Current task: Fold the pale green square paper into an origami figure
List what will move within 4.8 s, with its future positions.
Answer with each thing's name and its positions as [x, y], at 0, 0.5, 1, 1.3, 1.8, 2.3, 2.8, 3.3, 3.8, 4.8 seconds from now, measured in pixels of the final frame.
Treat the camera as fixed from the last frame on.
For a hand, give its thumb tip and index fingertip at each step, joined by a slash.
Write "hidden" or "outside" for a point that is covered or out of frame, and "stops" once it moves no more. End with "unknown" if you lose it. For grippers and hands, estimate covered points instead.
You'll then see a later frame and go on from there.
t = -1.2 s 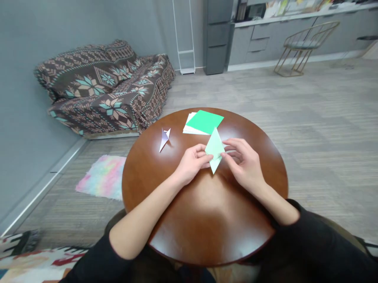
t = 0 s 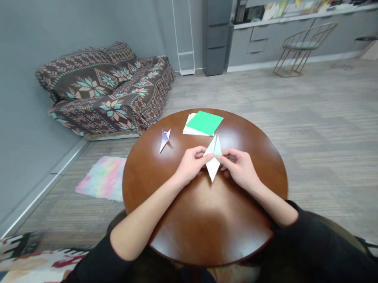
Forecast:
pale green folded paper: [214, 158] [213, 158] [219, 152] [214, 150] [218, 160] [217, 161] [218, 156] [211, 152] [214, 156] [215, 159]
left hand: [216, 156]/[214, 155] [216, 158]/[213, 157] [220, 161]/[216, 160] [208, 150]/[204, 149] [212, 152]/[213, 156] [210, 148]/[211, 152] [218, 157]/[215, 160] [210, 149]/[207, 152] [215, 152]/[214, 154] [211, 158]/[214, 155]
right hand: [217, 156]/[217, 160] [215, 159]/[221, 165] [216, 157]/[220, 160] [231, 144]/[230, 142] [218, 156]/[218, 159] [214, 160]/[222, 169] [220, 154]/[222, 162] [224, 148]/[221, 163] [222, 154]/[225, 141] [225, 153]/[230, 155]

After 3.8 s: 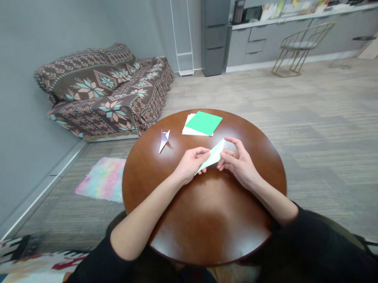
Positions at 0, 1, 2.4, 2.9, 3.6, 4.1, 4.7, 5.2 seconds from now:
pale green folded paper: [213, 156] [214, 159] [217, 154] [216, 155] [213, 147] [202, 148] [195, 149] [194, 148]
left hand: [214, 152]/[213, 154] [210, 158]/[214, 155] [216, 160]/[219, 155] [215, 157]/[217, 154] [213, 156]/[204, 142] [206, 161]/[208, 148] [195, 160]/[195, 149] [194, 154]/[195, 150]
right hand: [221, 154]/[224, 141] [224, 153]/[229, 155] [222, 157]/[220, 159] [221, 157]/[221, 160] [220, 156]/[221, 154] [209, 159]/[211, 152] [199, 159]/[201, 151] [198, 153]/[201, 153]

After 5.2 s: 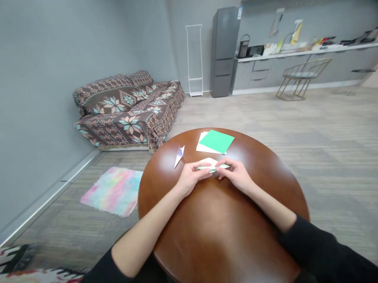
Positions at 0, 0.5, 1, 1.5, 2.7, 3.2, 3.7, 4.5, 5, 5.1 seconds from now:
left hand: [211, 170]/[211, 166] [210, 167]/[211, 168] [211, 172]/[200, 154] [211, 169]/[208, 170] [212, 170]/[206, 172] [205, 164]/[195, 156] [207, 165]/[203, 162] [205, 163]/[205, 167] [199, 160]/[199, 155] [202, 162]/[202, 156]
right hand: [215, 169]/[217, 169] [216, 168]/[217, 170] [219, 170]/[223, 172] [216, 173]/[219, 177] [215, 171]/[221, 176] [218, 166]/[228, 164] [219, 167]/[223, 161] [224, 160]/[224, 166] [225, 160]/[225, 164] [222, 163]/[224, 164]

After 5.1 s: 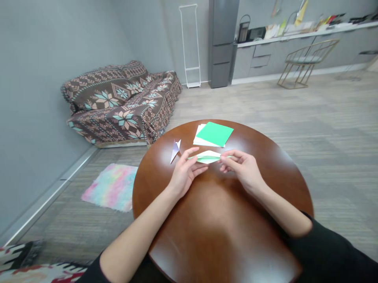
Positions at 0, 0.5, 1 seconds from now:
pale green folded paper: [207, 157] [214, 162] [214, 164]
left hand: [199, 157]/[199, 151] [210, 166]/[211, 166] [211, 168]/[210, 170]
right hand: [220, 158]/[222, 159] [223, 157]/[225, 152] [219, 162]/[222, 150]

